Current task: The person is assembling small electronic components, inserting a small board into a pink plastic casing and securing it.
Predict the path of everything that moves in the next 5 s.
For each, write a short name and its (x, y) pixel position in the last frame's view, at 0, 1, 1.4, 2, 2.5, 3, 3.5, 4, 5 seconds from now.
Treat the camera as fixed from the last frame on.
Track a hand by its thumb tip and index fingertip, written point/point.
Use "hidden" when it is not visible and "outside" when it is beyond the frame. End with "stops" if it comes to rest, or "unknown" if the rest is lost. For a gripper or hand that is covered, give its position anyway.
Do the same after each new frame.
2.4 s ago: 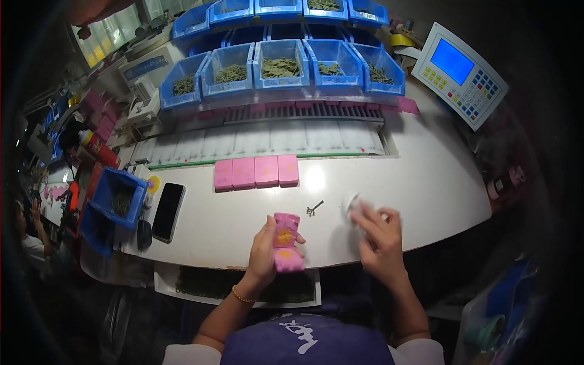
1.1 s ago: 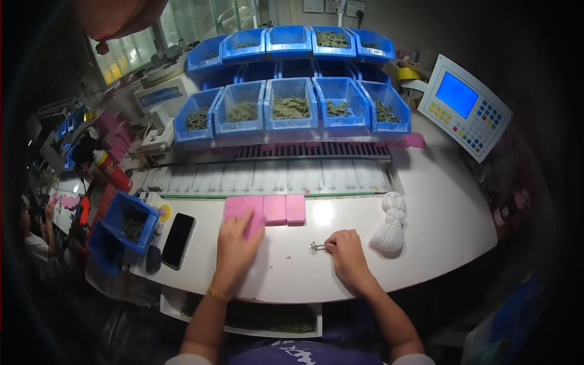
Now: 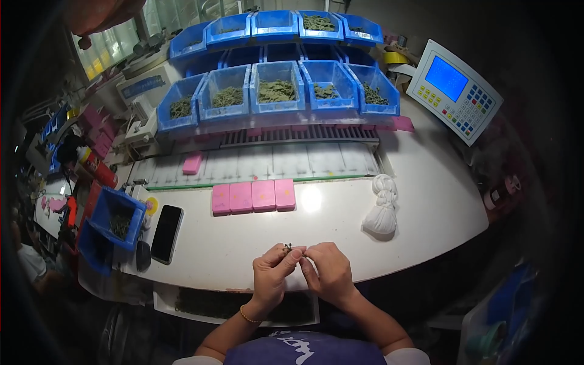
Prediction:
pink rectangular mold: (285, 194) (285, 194) (285, 194) (285, 214) (287, 250) (292, 263) (290, 263) (288, 250) (273, 260)
small dark stemmed piece: (289, 249) (221, 186) hidden hidden hidden hidden hidden hidden hidden
left hand: (297, 253)/(302, 247) (225, 193)/(228, 201) (193, 64)/(192, 78) (254, 242)/(275, 241) (298, 266)/(285, 232) (301, 273)/(293, 249) (288, 276)/(290, 248) (295, 263)/(286, 240) (252, 236)/(280, 245)
right hand: (303, 258)/(306, 253) (316, 262)/(324, 269) (314, 265)/(322, 271) (289, 228)/(289, 194) (310, 242)/(289, 242) (299, 261)/(290, 245) (296, 258)/(292, 243) (295, 247)/(290, 235) (292, 277)/(293, 248)

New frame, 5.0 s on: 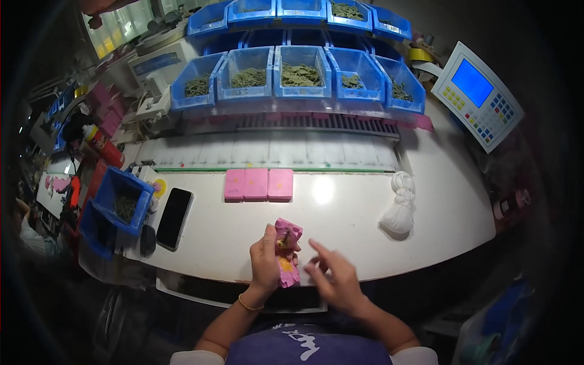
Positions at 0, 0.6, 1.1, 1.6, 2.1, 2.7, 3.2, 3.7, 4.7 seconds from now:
pink rectangular mold: (287, 253) (301, 255) (285, 246) (285, 244) (288, 254) (310, 255) (289, 259) (258, 177) (223, 139)
white knotted cloth pouch: (399, 206) (399, 206) (399, 206) (377, 192) (316, 241) (394, 230) stops
small dark stemmed piece: (286, 241) (301, 253) (319, 241) (326, 219) (326, 219) (326, 219) (326, 219) (328, 217) (295, 230)
left hand: (266, 226)/(294, 237) (290, 232)/(301, 250) (268, 218)/(291, 226) (270, 218)/(293, 226) (273, 230)/(297, 240) (305, 253)/(309, 246) (292, 249)/(286, 241) (268, 181)/(258, 162) (300, 238)/(306, 234)
right hand: (305, 272)/(308, 241) (312, 263)/(308, 259) (331, 246)/(333, 237) (374, 226)/(371, 204) (330, 269)/(306, 249) (314, 262)/(313, 236) (325, 252)/(324, 238) (339, 222)/(340, 221) (310, 245)/(313, 235)

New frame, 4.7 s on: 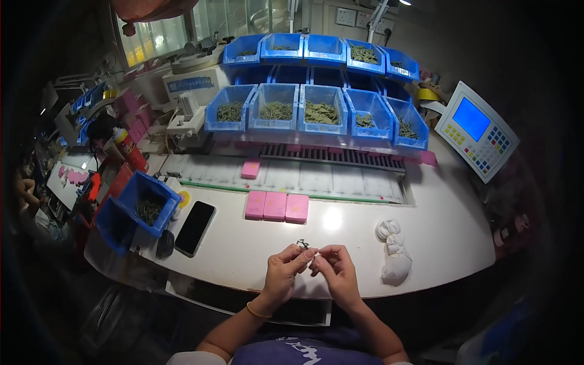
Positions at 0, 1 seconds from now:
small dark stemmed piece: (305, 246) (301, 235)
right hand: (317, 261)/(320, 252) (323, 277)/(319, 279)

